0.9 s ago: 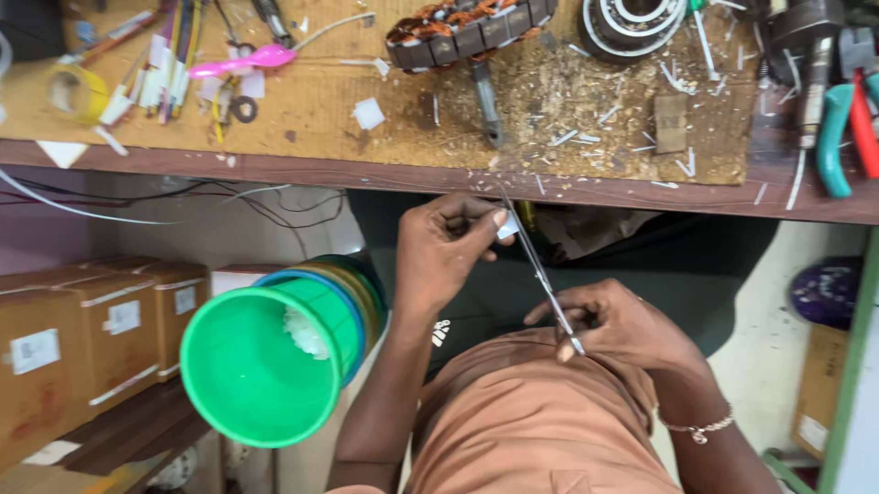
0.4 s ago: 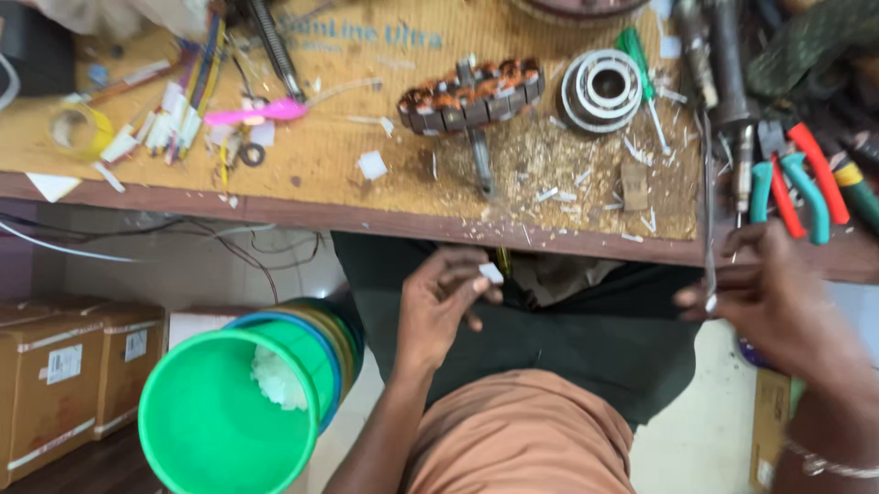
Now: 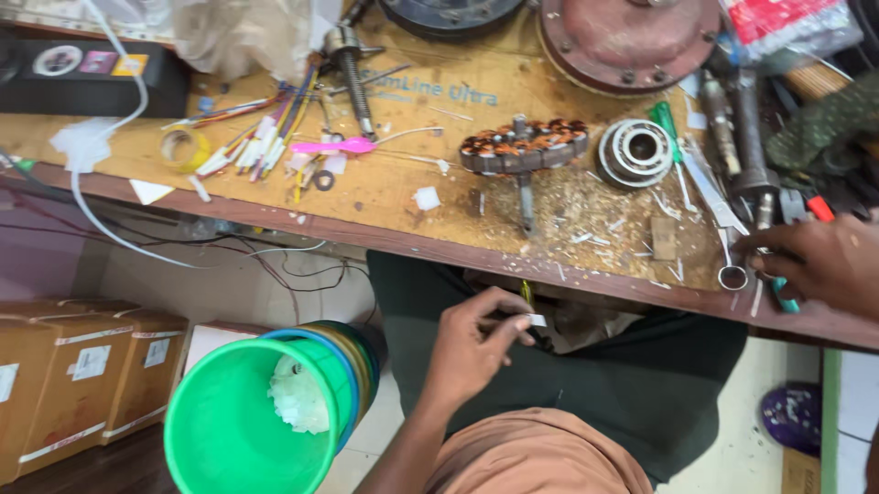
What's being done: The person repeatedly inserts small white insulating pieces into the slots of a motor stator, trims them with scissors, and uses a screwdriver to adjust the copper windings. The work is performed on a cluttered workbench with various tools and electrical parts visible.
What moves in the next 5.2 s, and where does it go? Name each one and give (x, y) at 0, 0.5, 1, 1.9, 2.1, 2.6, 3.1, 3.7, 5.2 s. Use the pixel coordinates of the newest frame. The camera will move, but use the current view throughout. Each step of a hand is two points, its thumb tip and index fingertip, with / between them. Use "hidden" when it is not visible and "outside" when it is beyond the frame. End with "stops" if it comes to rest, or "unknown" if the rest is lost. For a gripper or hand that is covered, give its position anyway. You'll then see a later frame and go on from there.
steel scissors: (720, 213) (694, 210) stops
small white insulating piece: (537, 321) (555, 315) (551, 303) (542, 282) (547, 298) (557, 299) (560, 323) (547, 326) (551, 326)
left hand: (524, 319)/(525, 314) (544, 316)/(544, 311) (547, 323)/(548, 321) (531, 290)/(531, 281) (545, 297)/(541, 285) (542, 304)/(545, 294) (551, 322)/(545, 317) (540, 321)/(536, 318) (555, 326)/(539, 318)
right hand: (735, 261)/(730, 245) (565, 322)/(568, 302) (570, 348)/(575, 325) (548, 286)/(550, 277) (560, 298)/(561, 288) (558, 298)/(573, 286) (560, 325)/(585, 321) (558, 333)/(566, 317) (559, 321)/(553, 323)

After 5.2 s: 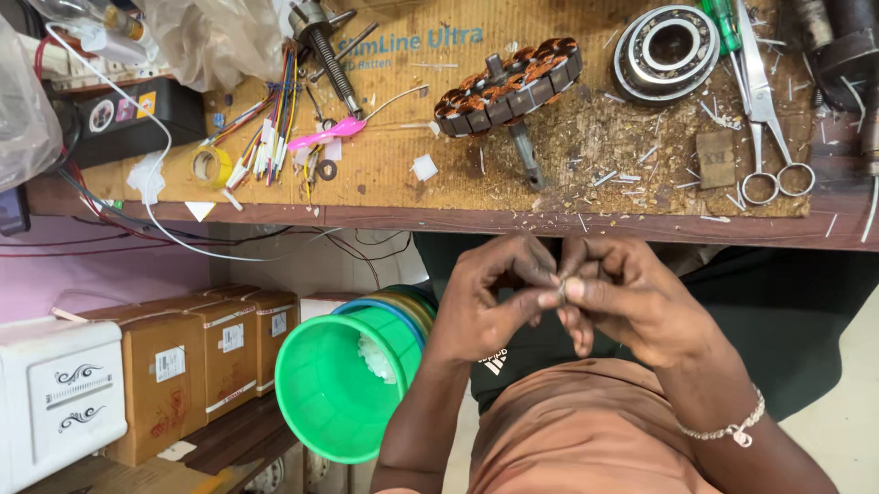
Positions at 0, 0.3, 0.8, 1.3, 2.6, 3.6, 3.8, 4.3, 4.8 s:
small white insulating piece: (562, 291) (605, 285) (660, 198) (558, 116) (518, 120) (540, 119) (540, 119) (542, 107) (547, 95)
copper-wound motor stator with shaft: (507, 91) (507, 91) (509, 93) (514, 124) (510, 117) (536, 115) (538, 113) (550, 102) (551, 92)
left hand: (561, 293)/(545, 284) (541, 261)/(511, 194) (507, 135)/(485, 39) (523, 156)/(504, 50) (512, 131)/(521, 79) (544, 130)/(531, 86) (546, 129)/(532, 88) (553, 119)/(532, 77) (553, 113)/(529, 78)
right hand: (573, 284)/(570, 285) (616, 281)/(617, 273) (669, 195)/(688, 175) (584, 112)/(579, 107) (540, 126)/(539, 104) (559, 134)/(545, 122) (566, 132)/(550, 122) (560, 115)/(541, 98) (573, 106)/(554, 95)

